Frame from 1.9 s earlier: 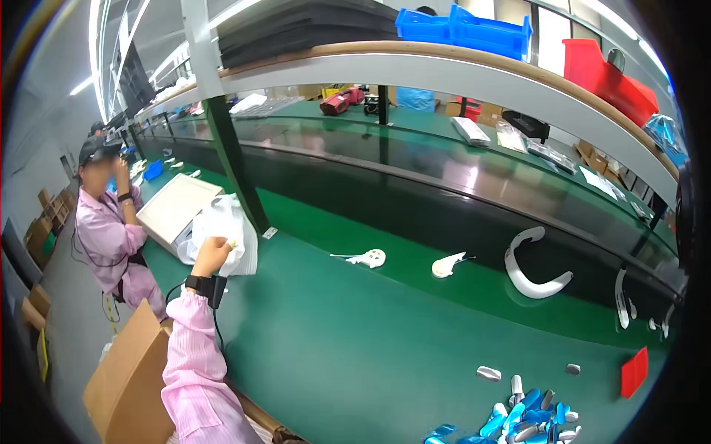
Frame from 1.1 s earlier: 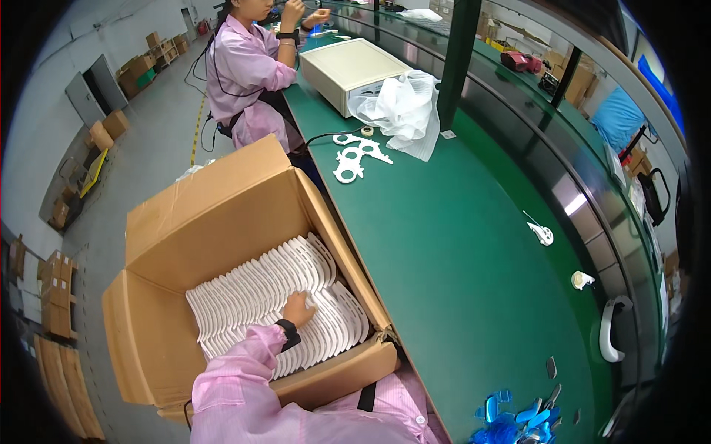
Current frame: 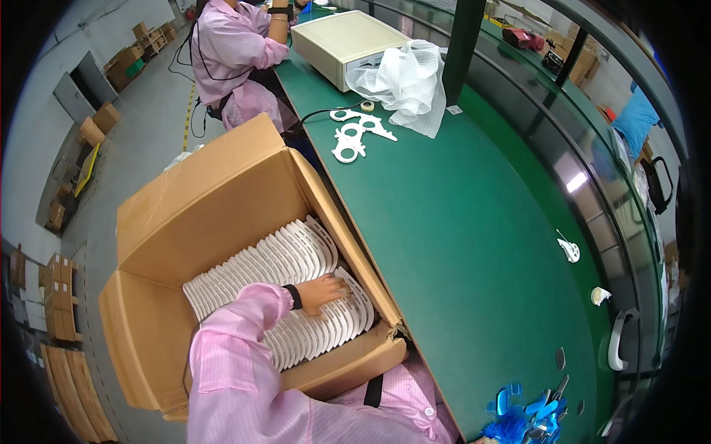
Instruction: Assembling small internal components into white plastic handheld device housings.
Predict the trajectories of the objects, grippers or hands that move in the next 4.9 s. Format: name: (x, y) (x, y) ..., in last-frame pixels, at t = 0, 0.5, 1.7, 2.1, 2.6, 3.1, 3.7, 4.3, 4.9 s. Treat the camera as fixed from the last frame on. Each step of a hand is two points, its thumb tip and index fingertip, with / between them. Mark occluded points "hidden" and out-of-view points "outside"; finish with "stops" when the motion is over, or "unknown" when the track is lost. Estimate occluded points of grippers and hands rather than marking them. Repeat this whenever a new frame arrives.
small bunch of white plastic housings: (359, 297) (363, 296) (358, 303) (354, 297) (347, 284) (346, 170) (475, 249) (470, 247) (470, 247)
left hand: (321, 319)/(348, 294) (330, 301)/(352, 278) (336, 292)/(355, 269) (329, 292)/(353, 278) (322, 286)/(343, 265) (350, 211)/(351, 200) (484, 247)/(444, 242) (310, 292)/(325, 271) (291, 295)/(331, 283)

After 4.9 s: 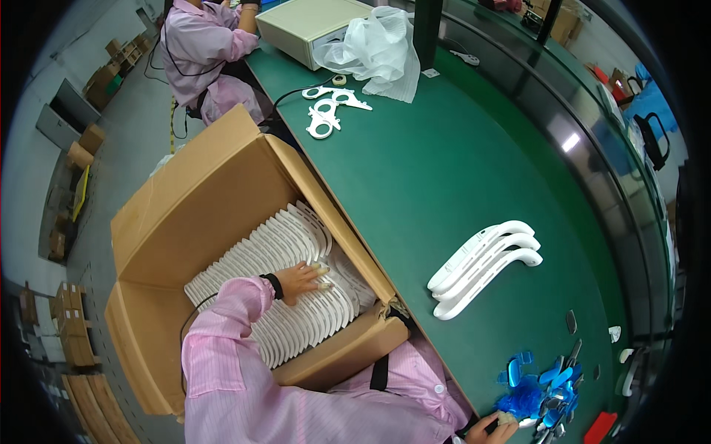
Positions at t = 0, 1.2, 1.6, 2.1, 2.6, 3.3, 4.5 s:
medium bunch of white plastic housings: (336, 300) (336, 300) (338, 301) (338, 300) (329, 301) (263, 232) (477, 243)
left hand: (289, 302)/(329, 286) (292, 300)/(336, 289) (291, 300)/(335, 291) (300, 298)/(337, 288) (299, 295)/(328, 287) (253, 273)/(213, 209) (365, 199)/(369, 166)

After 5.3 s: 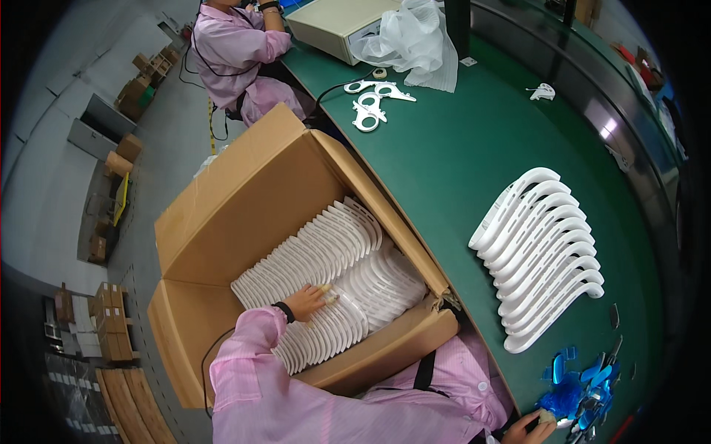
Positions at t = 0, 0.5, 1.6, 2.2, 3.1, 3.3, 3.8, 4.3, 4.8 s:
large bunch of white plastic housings: (337, 324) (337, 324) (337, 324) (337, 324) (341, 324) (343, 325) (344, 324) (342, 324) (321, 311)
left hand: (308, 322)/(336, 297) (315, 317)/(333, 294) (330, 287)/(300, 299) (304, 311)/(324, 292) (312, 318)/(349, 314) (313, 315)/(350, 313) (311, 318)/(350, 313) (302, 323)/(339, 314) (286, 335)/(311, 305)

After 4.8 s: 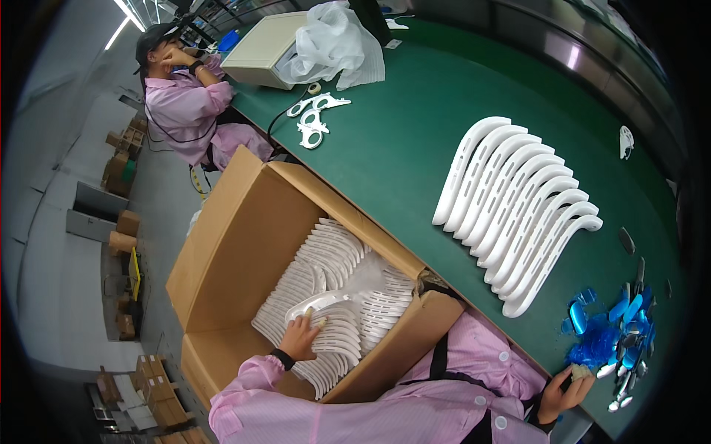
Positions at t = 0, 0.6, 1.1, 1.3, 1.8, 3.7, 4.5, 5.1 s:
large bunch of white plastic housings: (328, 324) (259, 300) (414, 104) (449, 109) (486, 149) stops
small oval metallic plate: hidden hidden hidden hidden hidden (589, 340) (591, 314) (592, 350)
left hand: (312, 355)/(326, 321) (265, 334)/(242, 295) (389, 160)/(342, 104) (428, 160)/(391, 116) (392, 152)/(361, 126) (573, 356)/(599, 319) (585, 329)/(595, 315) (580, 349)/(584, 338)
right hand: (575, 369)/(577, 366) (572, 367)/(575, 364) (560, 366)/(564, 366) (559, 368)/(563, 368) (616, 344)/(621, 337) (585, 355)/(591, 353) (606, 348)/(612, 348) (596, 363)/(602, 353)

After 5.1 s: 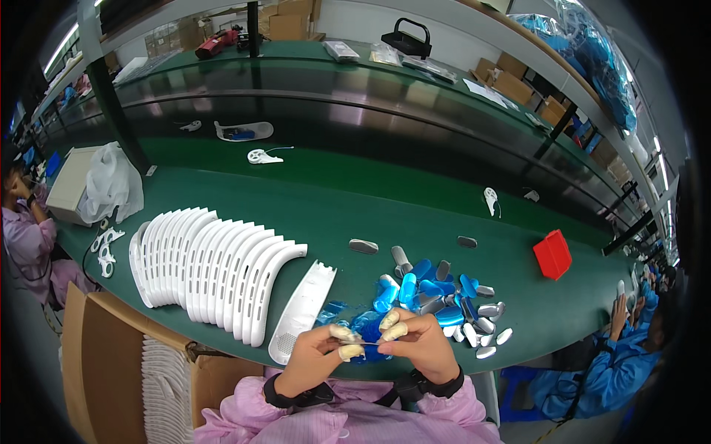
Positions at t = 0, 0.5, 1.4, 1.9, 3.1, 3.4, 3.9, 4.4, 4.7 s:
curved white plastic housing: (303, 309) (303, 309) (330, 300) (353, 314) (349, 326) (349, 329) (346, 338) (401, 231) (468, 173)
curved white plastic housing: (265, 287) (265, 287) (265, 287) (265, 287) (265, 287) (265, 287) (265, 287) (265, 287) (252, 278)
small oval metallic plate: (366, 344) (362, 337) (389, 351) (390, 347) (357, 340) (351, 343) (346, 356) (403, 231) (468, 173)
left hand: (354, 350)/(355, 340) (358, 342)/(354, 334) (337, 345)/(336, 317) (345, 346)/(347, 333) (326, 365)/(336, 295) (347, 359)/(338, 295) (349, 359)/(343, 303) (294, 311)/(288, 287) (275, 316)/(268, 298)
right hand: (377, 351)/(374, 342) (385, 325)/(392, 294) (376, 337)/(383, 322) (371, 339)/(366, 328) (360, 329)/(352, 309) (354, 336)/(356, 318) (359, 328)/(360, 302) (415, 253)/(409, 259) (434, 226)/(438, 215)

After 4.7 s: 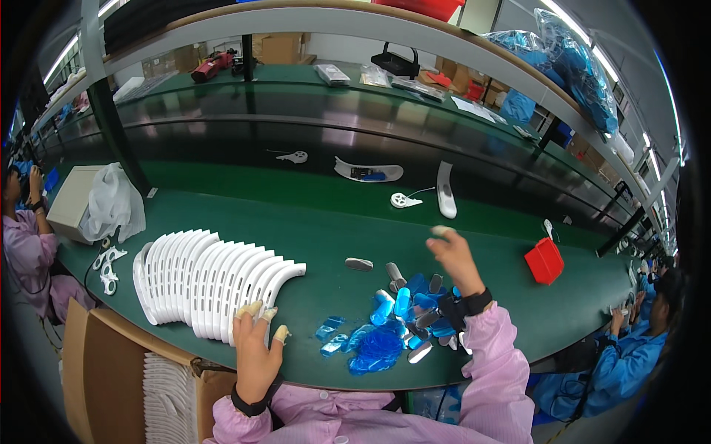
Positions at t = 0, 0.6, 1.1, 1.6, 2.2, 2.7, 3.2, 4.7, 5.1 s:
curved white plastic housing: (259, 295) (265, 302) (265, 302) (265, 302) (265, 302) (265, 302) (265, 302) (337, 323) (342, 324)
small oval metallic plate: (359, 263) (357, 261) (347, 341) (350, 351) (349, 352) (340, 339) (355, 341) (345, 336) (345, 340)
left hand: (280, 332)/(272, 315) (323, 338)/(319, 315) (354, 356)/(350, 330) (351, 365)/(349, 342) (351, 365)/(350, 342) (331, 341)/(326, 334) (331, 345)/(338, 341) (323, 357)/(303, 300) (339, 363)/(318, 307)
right hand: (428, 241)/(430, 231) (363, 267)/(365, 264) (355, 344)/(352, 335) (353, 364)/(356, 358) (360, 354)/(363, 350) (374, 351)/(379, 336) (384, 332)/(375, 332) (358, 334)/(354, 317) (356, 337)/(354, 321)

